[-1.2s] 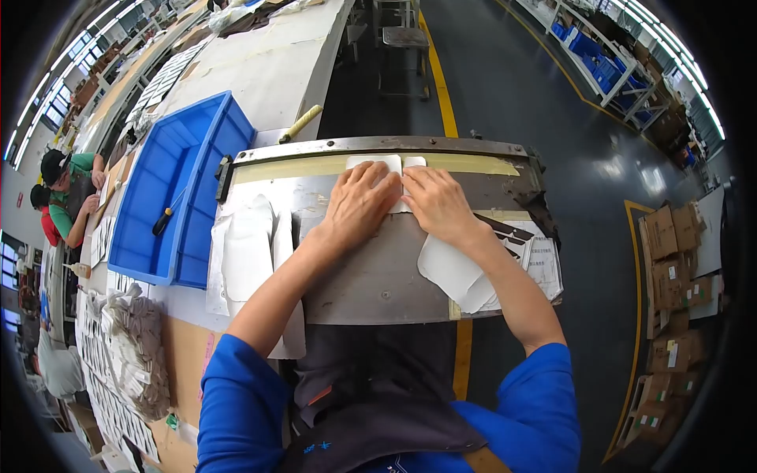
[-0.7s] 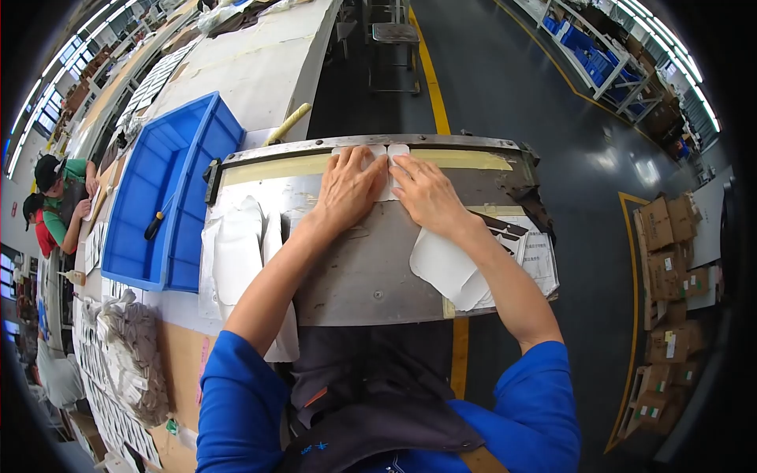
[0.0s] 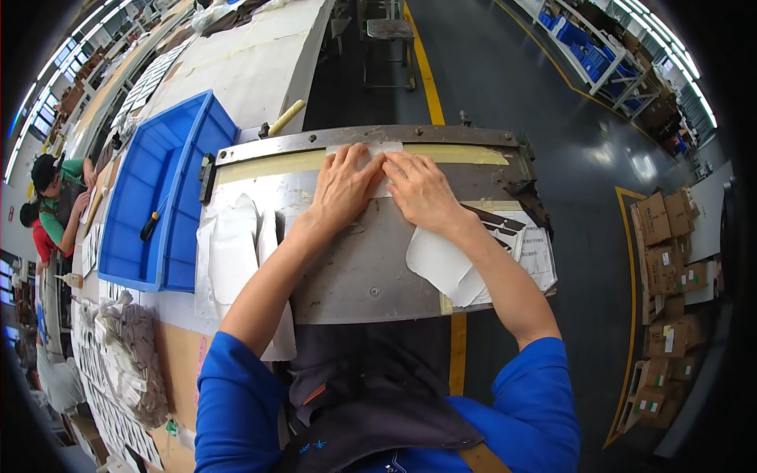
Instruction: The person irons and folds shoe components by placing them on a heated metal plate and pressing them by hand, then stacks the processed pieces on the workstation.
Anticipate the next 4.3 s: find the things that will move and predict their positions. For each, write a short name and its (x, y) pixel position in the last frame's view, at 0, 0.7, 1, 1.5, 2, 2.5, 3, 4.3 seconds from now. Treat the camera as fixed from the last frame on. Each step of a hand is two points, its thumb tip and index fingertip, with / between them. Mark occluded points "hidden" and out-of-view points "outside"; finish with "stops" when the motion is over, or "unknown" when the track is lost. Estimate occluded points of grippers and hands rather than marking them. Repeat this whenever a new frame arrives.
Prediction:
white and dark brown shoe piece: (365, 169) (363, 172) (364, 173) (364, 177) (328, 273) (343, 304) (343, 303) (238, 172)
left hand: (376, 175)/(383, 153) (374, 181)/(378, 160) (373, 181)/(379, 159) (370, 193)/(375, 168) (246, 313)/(231, 279) (243, 304)/(235, 278) (249, 302)/(244, 282) (272, 297)/(259, 266)
right hand: (390, 188)/(388, 167) (390, 187)/(386, 166) (391, 187)/(386, 165) (392, 189)/(385, 166) (350, 323)/(347, 270) (371, 328)/(357, 304) (358, 330)/(355, 305) (257, 163)/(268, 172)

